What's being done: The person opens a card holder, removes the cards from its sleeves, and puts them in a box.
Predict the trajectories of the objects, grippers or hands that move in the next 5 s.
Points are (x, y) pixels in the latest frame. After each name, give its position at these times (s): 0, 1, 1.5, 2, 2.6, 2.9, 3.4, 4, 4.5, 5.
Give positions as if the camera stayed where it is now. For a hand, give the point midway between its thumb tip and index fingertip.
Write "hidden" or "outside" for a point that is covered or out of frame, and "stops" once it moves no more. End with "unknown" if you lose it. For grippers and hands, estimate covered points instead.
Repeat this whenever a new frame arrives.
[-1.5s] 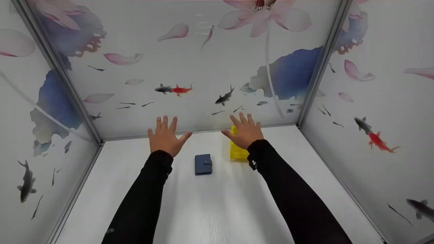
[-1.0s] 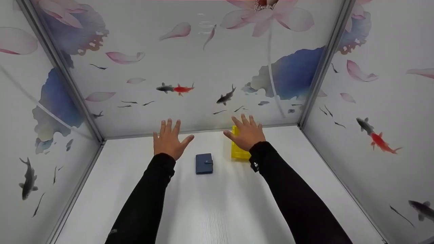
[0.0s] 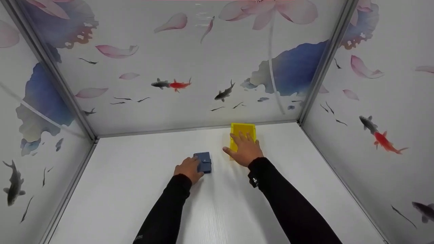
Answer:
blue card holder: (203, 163) (207, 180) (205, 182) (204, 184) (206, 181) (208, 180) (212, 180) (204, 183) (201, 182) (201, 179)
left hand: (205, 168) (205, 186) (201, 182) (202, 181) (203, 183) (210, 186) (214, 183) (198, 175) (194, 181) (205, 184)
right hand: (231, 143) (216, 175) (213, 180) (210, 180) (221, 180) (223, 182) stops

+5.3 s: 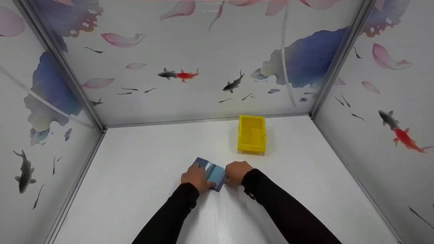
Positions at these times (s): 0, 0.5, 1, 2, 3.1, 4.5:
blue card holder: (210, 174) (216, 178) (219, 176) (217, 182) (219, 182) (222, 179)
teal card with black stripe: (216, 174) (218, 183) (218, 182) (217, 181) (218, 180) (253, 140)
left hand: (213, 178) (219, 177) (216, 180) (217, 188) stops
right hand: (233, 180) (225, 177) (227, 180) (222, 183) (227, 183) (257, 141)

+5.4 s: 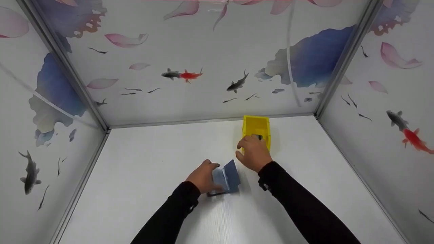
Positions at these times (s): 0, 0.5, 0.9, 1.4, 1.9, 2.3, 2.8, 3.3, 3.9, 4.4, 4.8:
teal card: hidden hidden (220, 179) (221, 181) (220, 181) (220, 181) (220, 181) (222, 181) (235, 172) (256, 138) (255, 139)
left hand: (224, 176) (223, 162) (225, 174) (219, 188) stops
right hand: (241, 151) (227, 175) (234, 179) (233, 185) (229, 183) (229, 184) (229, 185) (230, 185) (242, 175) (260, 142) (260, 141)

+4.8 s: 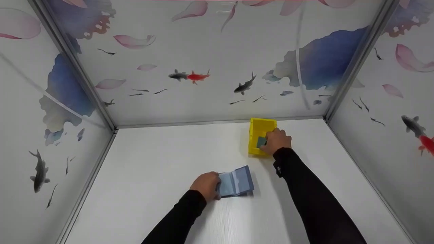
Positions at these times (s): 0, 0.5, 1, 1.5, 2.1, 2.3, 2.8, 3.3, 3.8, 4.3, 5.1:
teal card: hidden hidden hidden (226, 185) (226, 185) (226, 185) (225, 185) (225, 185) (230, 184) (251, 158) (259, 140)
right hand: (267, 144) (258, 148) (230, 186) (240, 179) (239, 186) (235, 187) (234, 188) (234, 189) (240, 187) (258, 164) (268, 144)

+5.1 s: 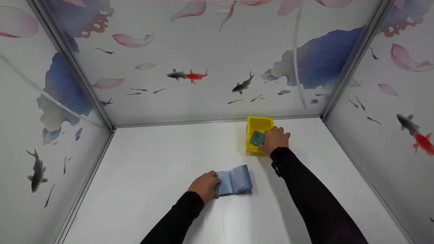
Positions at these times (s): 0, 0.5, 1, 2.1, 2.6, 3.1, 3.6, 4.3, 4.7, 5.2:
teal card: hidden hidden hidden (224, 184) (224, 183) (224, 184) (223, 184) (228, 183) (238, 176) (263, 142)
right hand: (267, 142) (262, 144) (231, 177) (241, 184) (235, 184) (233, 185) (231, 186) (236, 185) (245, 177) (268, 148)

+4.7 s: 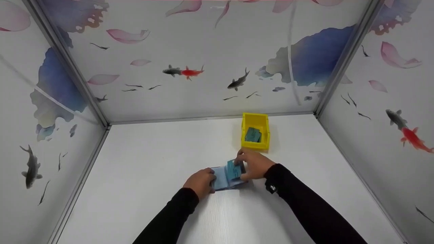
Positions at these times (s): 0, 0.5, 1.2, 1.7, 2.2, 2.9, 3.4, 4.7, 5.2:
teal card: (234, 170) (258, 137) (251, 135) stops
right hand: (241, 172) (263, 143) (259, 138) (244, 146) (223, 178) stops

